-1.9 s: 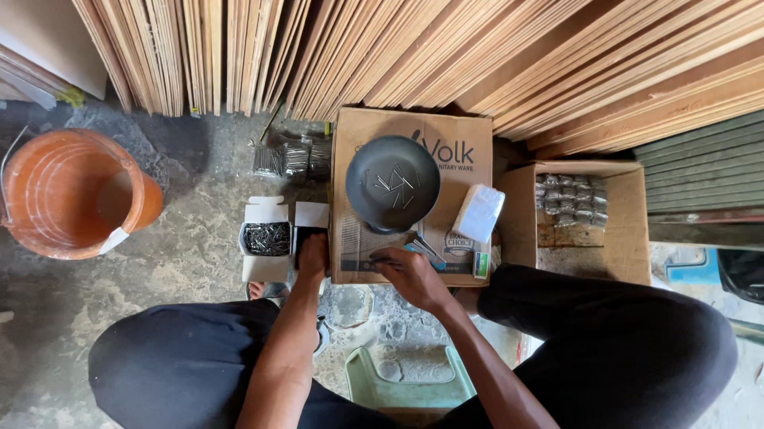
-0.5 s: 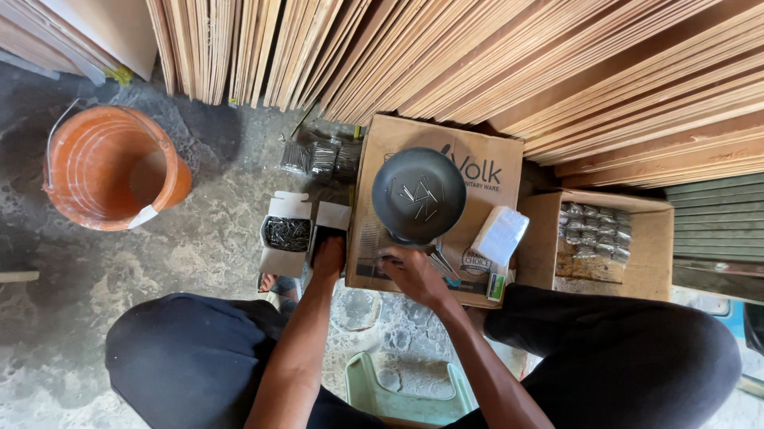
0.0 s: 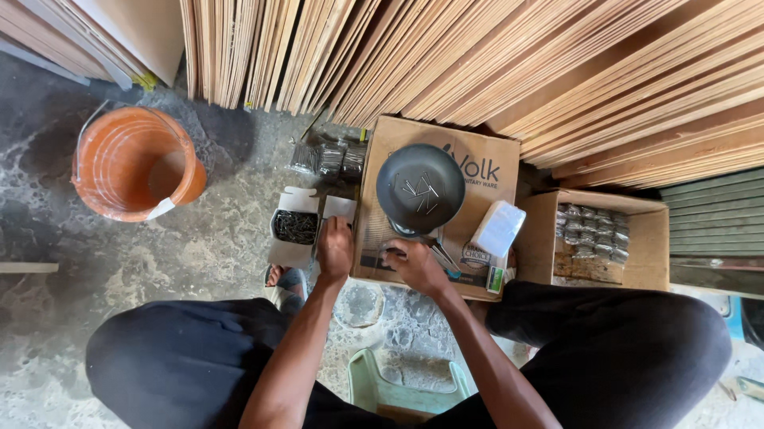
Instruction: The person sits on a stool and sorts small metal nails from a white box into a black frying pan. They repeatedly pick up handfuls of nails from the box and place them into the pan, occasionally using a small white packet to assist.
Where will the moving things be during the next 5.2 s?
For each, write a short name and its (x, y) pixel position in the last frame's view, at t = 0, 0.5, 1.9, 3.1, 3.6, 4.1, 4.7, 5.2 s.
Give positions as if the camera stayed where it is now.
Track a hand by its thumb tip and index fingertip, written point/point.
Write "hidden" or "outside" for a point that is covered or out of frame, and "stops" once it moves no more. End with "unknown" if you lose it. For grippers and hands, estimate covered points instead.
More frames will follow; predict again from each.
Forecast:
left hand: (350, 228)/(352, 224) (411, 238)/(422, 230) (346, 239)/(346, 245) (338, 235)/(336, 232) (347, 222)/(341, 219) (393, 246)/(403, 236) (330, 246)/(333, 237) (339, 255)/(343, 251)
right hand: (383, 256)/(380, 245) (422, 216)/(415, 220) (390, 251)/(383, 242) (388, 247)/(381, 239) (377, 245)/(372, 250) (399, 222)/(395, 228) (399, 229)/(401, 214) (378, 240)/(375, 229)

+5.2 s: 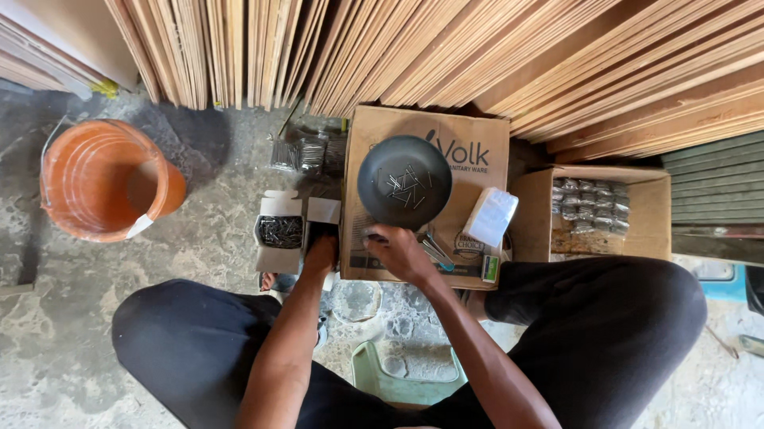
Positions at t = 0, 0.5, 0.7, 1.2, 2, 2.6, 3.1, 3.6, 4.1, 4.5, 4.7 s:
left hand: (332, 250)/(336, 246) (329, 240)/(333, 247) (330, 243)/(333, 243) (325, 239)/(322, 222) (386, 240)/(399, 225) (329, 247)/(331, 247) (328, 242)/(335, 245) (328, 244)/(335, 247) (328, 241)/(331, 243) (339, 235)/(341, 217) (366, 236)/(380, 219)
right hand: (362, 245)/(360, 233) (373, 244)/(369, 234) (372, 249)/(369, 241) (366, 260)/(365, 253) (399, 222)/(395, 220) (371, 261)/(367, 250) (364, 277)/(363, 268) (372, 270)/(368, 261) (373, 271)/(373, 263) (373, 263)/(372, 258) (376, 239)/(370, 255)

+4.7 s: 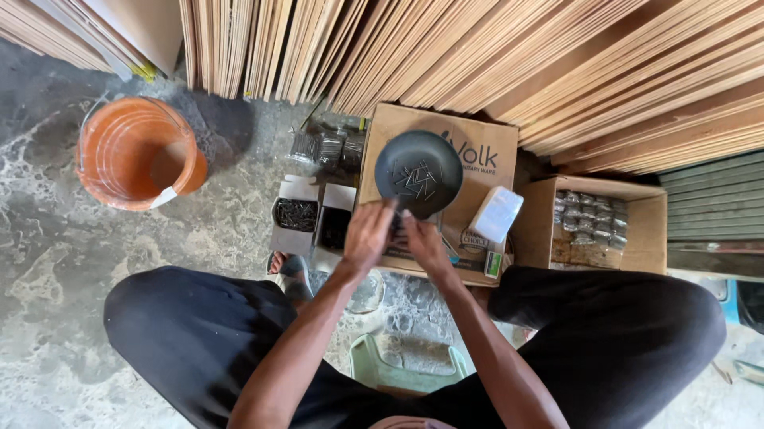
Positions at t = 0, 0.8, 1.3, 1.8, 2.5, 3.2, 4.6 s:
small bunch of metal nails: (396, 207) (417, 202) hidden hidden hidden hidden hidden
left hand: (384, 214)/(398, 199) (343, 241)/(342, 231) (342, 226)/(340, 230) (342, 229)/(348, 238) stops
right hand: (394, 213)/(386, 231) (418, 216)/(418, 202) (392, 234)/(386, 229) (388, 236)/(384, 229) (390, 236)/(385, 230) (388, 238)/(383, 231) (394, 242)/(391, 236)

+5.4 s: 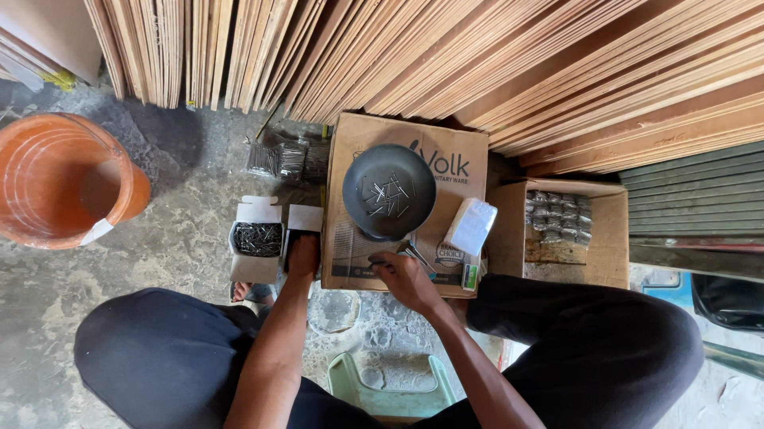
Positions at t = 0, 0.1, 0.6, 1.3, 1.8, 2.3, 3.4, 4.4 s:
small bunch of metal nails: hidden hidden hidden hidden (378, 245) (395, 216) hidden hidden
left hand: (311, 247)/(314, 248) (310, 246)/(313, 248) (312, 247)/(313, 245) (304, 254)/(302, 242) (370, 264)/(380, 250) (300, 270)/(303, 260) (310, 257)/(317, 258) (322, 248)/(322, 238)
right hand: (373, 268)/(367, 258) (372, 269)/(366, 260) (372, 270)/(366, 262) (359, 277)/(358, 271) (381, 241)/(369, 245) (394, 239)/(396, 213) (365, 276)/(358, 265) (367, 274)/(360, 263)

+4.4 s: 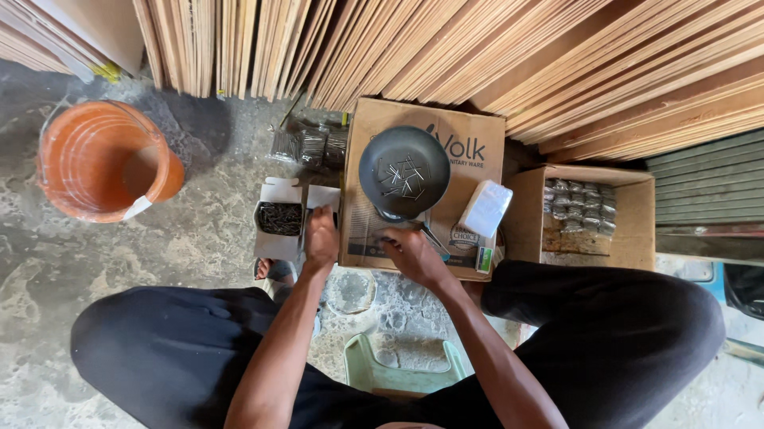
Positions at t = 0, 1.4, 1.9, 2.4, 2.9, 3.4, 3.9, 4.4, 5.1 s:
small bunch of metal nails: hidden hidden hidden hidden hidden (389, 208) (419, 195) hidden hidden
left hand: (338, 225)/(340, 216) (327, 239)/(332, 243) (325, 242)/(330, 242) (325, 240)/(331, 241) (328, 235)/(329, 229) (379, 210)/(386, 199) (354, 222)/(355, 211) (330, 232)/(330, 238) (327, 237)/(332, 242)
right hand: (379, 244)/(372, 235) (387, 240)/(378, 221) (387, 240)/(377, 226) (389, 240)/(380, 228) (389, 242)/(381, 231) (396, 204)/(398, 211) (413, 213)/(420, 189) (387, 238)/(379, 216) (388, 240)/(379, 222)

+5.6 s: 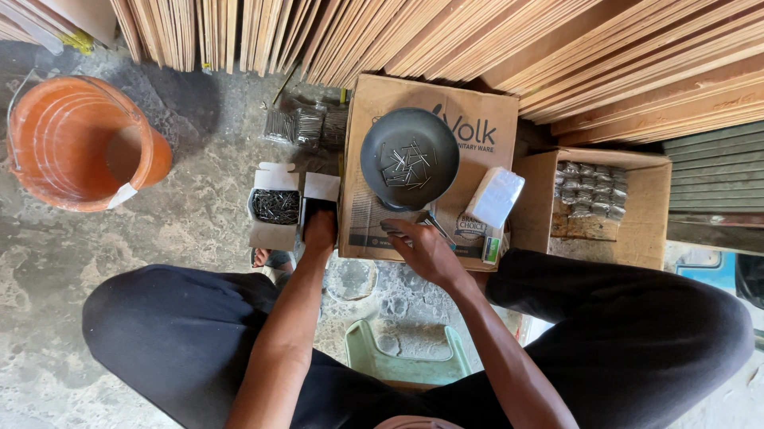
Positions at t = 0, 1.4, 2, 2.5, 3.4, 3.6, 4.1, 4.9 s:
small bunch of metal nails: hidden (400, 212) (432, 190) hidden hidden hidden hidden hidden
left hand: (328, 228)/(332, 229) (390, 223)/(399, 210) (328, 225)/(333, 211) (326, 226)/(330, 225) (325, 223)/(331, 226) (328, 224)/(334, 230) (328, 225)/(334, 231) (385, 228)/(393, 215)
right hand: (394, 239)/(383, 222) (394, 211)/(391, 214) (421, 213)/(432, 184) (389, 238)/(379, 223) (382, 242)/(376, 228) (383, 242)/(375, 229) (383, 242)/(376, 227) (393, 212)/(380, 223)

